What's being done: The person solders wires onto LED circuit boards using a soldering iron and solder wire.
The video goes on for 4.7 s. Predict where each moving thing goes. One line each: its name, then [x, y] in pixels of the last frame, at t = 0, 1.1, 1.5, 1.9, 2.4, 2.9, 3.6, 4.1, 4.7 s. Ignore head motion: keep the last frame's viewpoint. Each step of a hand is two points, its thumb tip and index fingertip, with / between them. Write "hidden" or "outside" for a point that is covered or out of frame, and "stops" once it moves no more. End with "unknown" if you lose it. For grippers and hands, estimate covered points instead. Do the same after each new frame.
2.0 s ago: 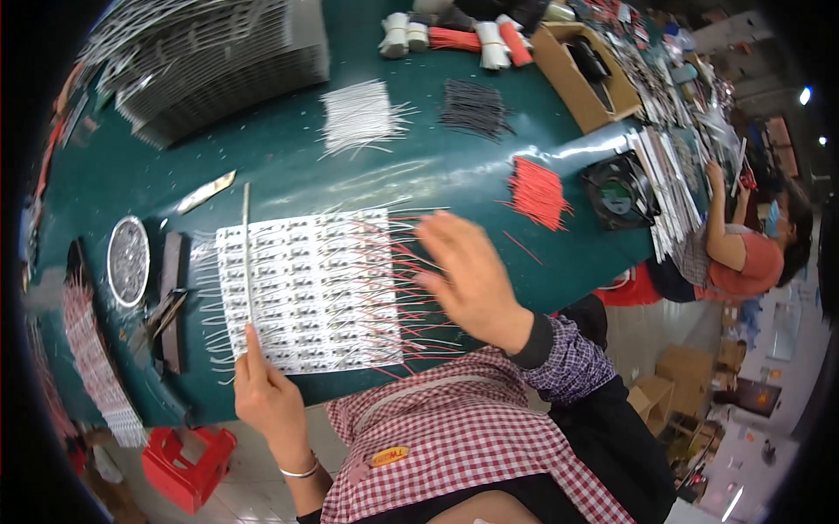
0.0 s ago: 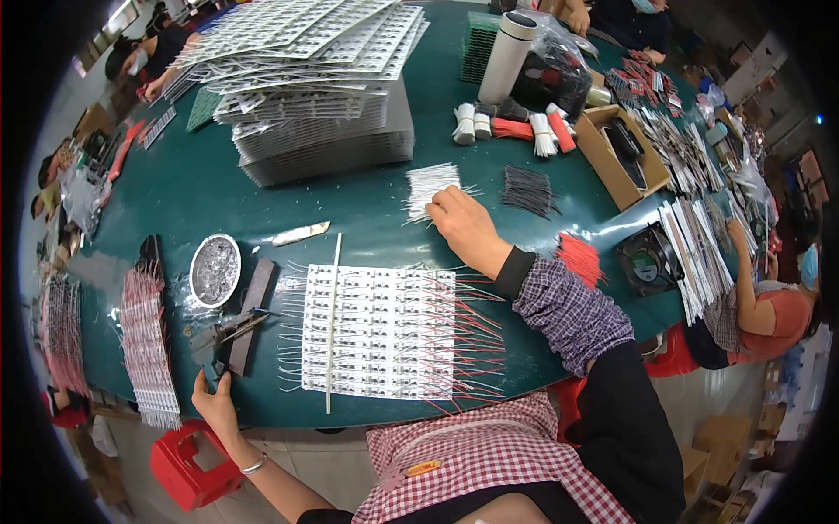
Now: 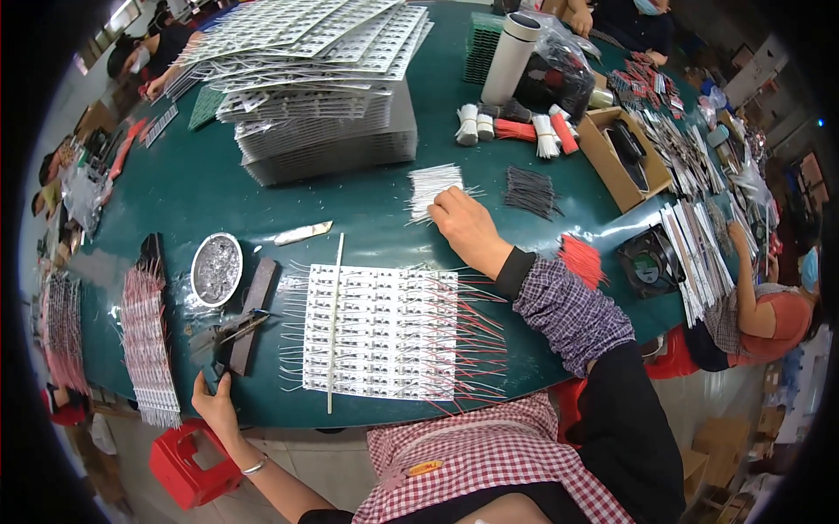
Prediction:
dark green soldering gun: [218, 360] [193, 355] [216, 380] [213, 383] [216, 398] [221, 391] [286, 349] [331, 341] [341, 333]
small bunch of white wires: hidden hidden [434, 203] [424, 208] [407, 228] [412, 226] [410, 253] [401, 274] [400, 274]
left hand: [225, 378]/[208, 369] [231, 363]/[219, 358] [258, 384]/[240, 374] [260, 383]/[241, 372] [268, 398]/[236, 382] [282, 392]/[251, 374] [332, 373]/[300, 347] [363, 375]/[338, 351] [373, 368]/[358, 357]
right hand: [441, 221]/[437, 216] [447, 209]/[438, 204] [448, 208]/[435, 202] [445, 208]/[437, 205] [420, 247]/[421, 249] [426, 250]/[426, 247] [423, 256]/[411, 251] [427, 281]/[407, 273] [423, 281]/[405, 271]

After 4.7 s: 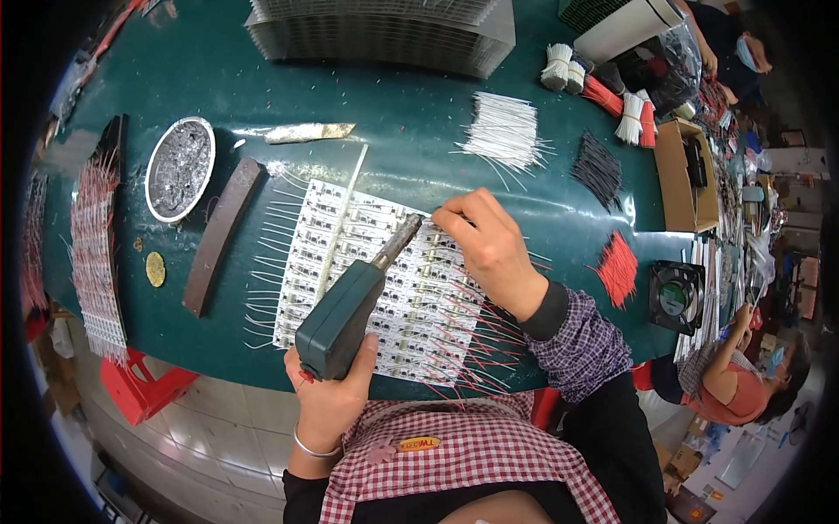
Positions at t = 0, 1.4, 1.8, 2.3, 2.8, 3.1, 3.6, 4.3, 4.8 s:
dark green soldering gun: [350, 304] [339, 323] [347, 322] [329, 328] [327, 334] [333, 336] [345, 338] [337, 346] [349, 337]
small bunch of white wires: [431, 217] [427, 232] [427, 231] [430, 231] [426, 241] stops
left hand: [374, 339]/[356, 320] [363, 360]/[336, 328] [369, 361]/[348, 336] [358, 358]/[341, 344] [350, 365]/[327, 337] [356, 369]/[331, 340] [367, 372]/[346, 347] [363, 372]/[348, 363] [372, 366]/[355, 355]
right hand: [457, 234]/[441, 217] [459, 247]/[438, 231] [461, 250]/[437, 230] [457, 249]/[438, 229] [455, 262]/[442, 240] [454, 265]/[437, 244] [458, 266]/[431, 245] [446, 267]/[432, 245] [447, 267]/[433, 245]

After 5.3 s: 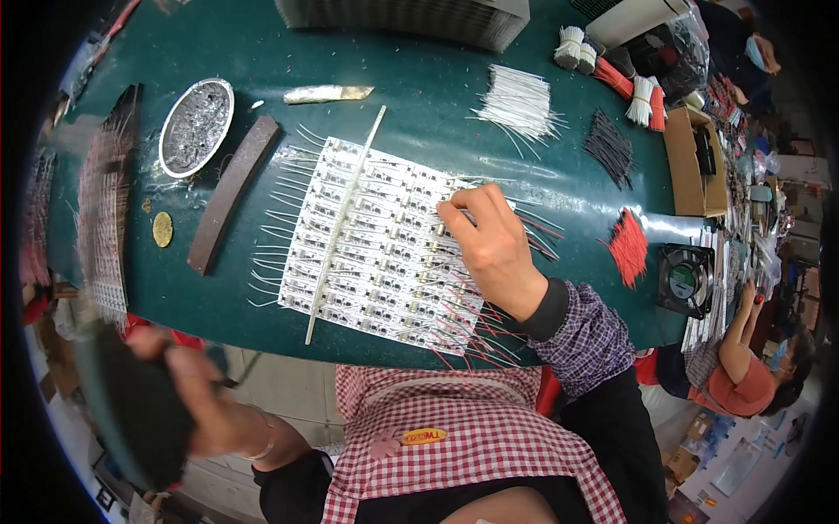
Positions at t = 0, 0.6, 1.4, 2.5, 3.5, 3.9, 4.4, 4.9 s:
dark green soldering gun: [134, 400] [224, 284] [119, 244] [165, 180] [169, 168] [172, 166] [147, 188] [147, 173]
left hand: [166, 355]/[147, 329] [264, 300]/[247, 288] [154, 279]/[141, 276] [188, 197]/[177, 195] [188, 188]/[173, 185] [190, 187]/[177, 183] [163, 182]/[168, 179] [173, 186]/[160, 182]

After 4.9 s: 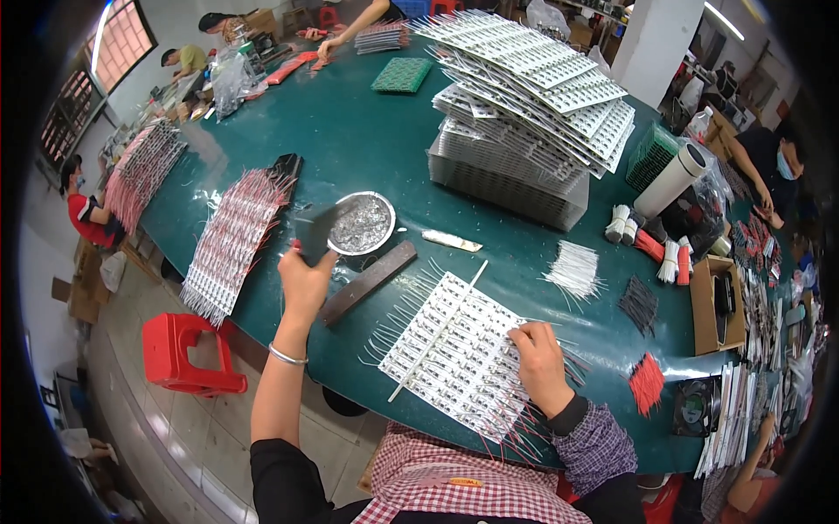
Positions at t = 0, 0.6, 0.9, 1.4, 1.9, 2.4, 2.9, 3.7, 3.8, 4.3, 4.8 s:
dark green soldering gun: [316, 232] [321, 230] [303, 237] [302, 281] [393, 384] [420, 396] [425, 397] [421, 398] [420, 398] [419, 398] [409, 399]
small bunch of white wires: [511, 331] [511, 331] [510, 332] [508, 332] [506, 345] stops
left hand: [333, 252]/[322, 243] [343, 252]/[337, 248] [325, 249]/[321, 245] [325, 304]/[311, 291] [412, 413]/[398, 387] [432, 420]/[422, 406] [433, 421]/[424, 410] [432, 420]/[423, 410] [430, 422]/[422, 408] [431, 424]/[423, 413] [420, 425]/[412, 403]

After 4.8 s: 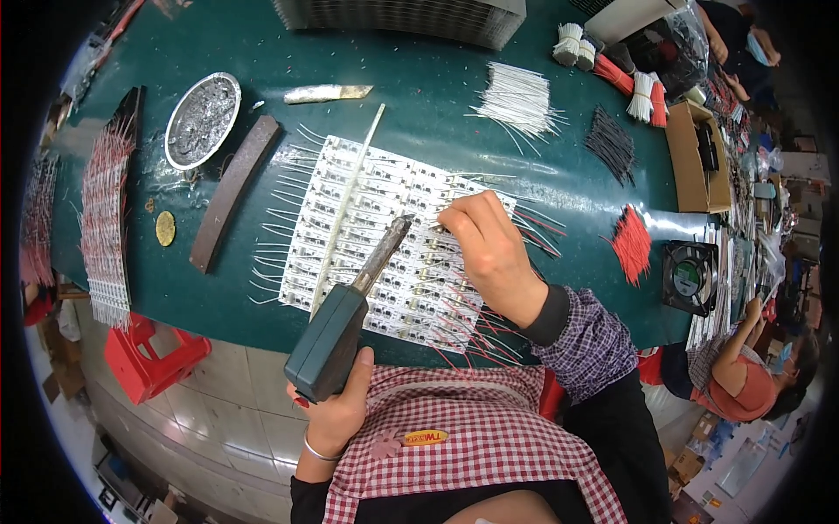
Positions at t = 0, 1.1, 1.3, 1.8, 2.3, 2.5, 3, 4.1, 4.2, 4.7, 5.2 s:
dark green soldering gun: [336, 325] [352, 333] [339, 338] [335, 343] [346, 345] [350, 343] [339, 351] [345, 358] [345, 358] [346, 357] [335, 362]
small bunch of white wires: [437, 223] [428, 235] [428, 235] [428, 247] [424, 250] [423, 250] [423, 250] [417, 263] stops
left hand: [361, 354]/[340, 330] [376, 360]/[361, 351] [368, 366]/[352, 352] [363, 371]/[340, 343] [369, 369]/[357, 359] [370, 370]/[358, 359] [365, 378]/[348, 358] [364, 382]/[354, 372] stops
right hand: [457, 239]/[448, 215] [455, 256]/[439, 236] [452, 257]/[439, 236] [458, 263]/[437, 245] [452, 270]/[435, 252] [449, 270]/[434, 250] [450, 267]/[431, 249] [453, 277]/[428, 264] [452, 276]/[428, 263] [448, 277]/[429, 263] [444, 280]/[427, 262]

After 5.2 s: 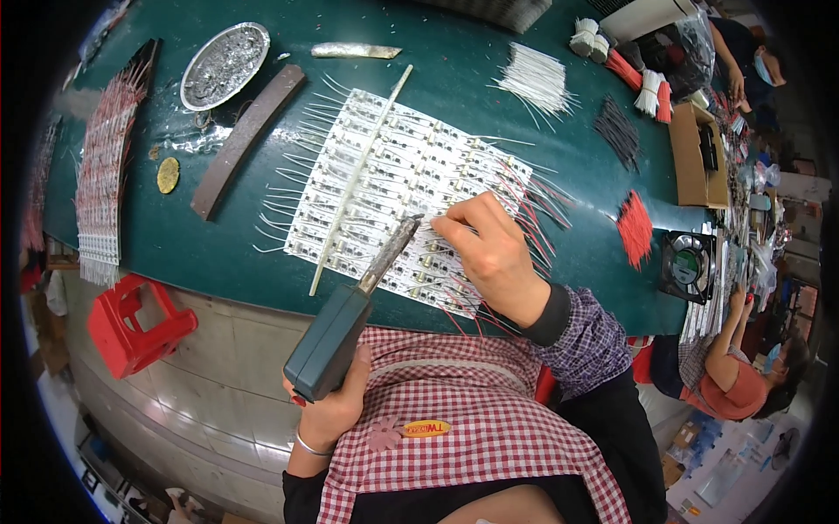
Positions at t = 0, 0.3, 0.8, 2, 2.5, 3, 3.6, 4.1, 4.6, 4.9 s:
dark green soldering gun: [337, 325] [334, 326] [336, 334] [330, 340] [334, 348] [343, 347] [327, 354] [326, 359] [336, 358] [323, 362]
small bunch of white wires: [430, 221] [431, 224] [429, 238] [429, 238] [423, 251] [424, 249] [424, 249] [422, 264] stops
left hand: [365, 351]/[354, 340] [363, 351]/[351, 338] [361, 357]/[350, 345] [357, 367]/[343, 352] [357, 369]/[346, 358] [357, 370]/[349, 361] [354, 375]/[342, 360] [351, 379]/[339, 369] [355, 381]/[343, 367] [352, 385]/[337, 369]
right hand: [458, 243]/[443, 222] [460, 240]/[441, 222] [455, 258]/[441, 241] [455, 252]/[439, 237] [450, 265]/[434, 253] [455, 262]/[432, 250] [457, 262]/[433, 250] [450, 273]/[431, 263] [444, 278]/[433, 263] [442, 279]/[433, 264]

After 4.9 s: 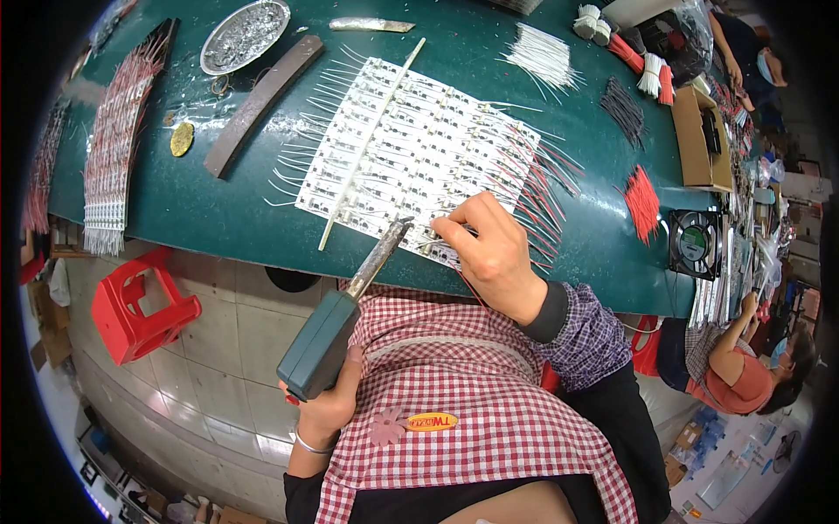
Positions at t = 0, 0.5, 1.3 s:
small bunch of white wires: [431, 224] [472, 231] [423, 238]
right hand: [453, 241]/[444, 225] [503, 251]/[489, 233] [450, 246]/[433, 236]

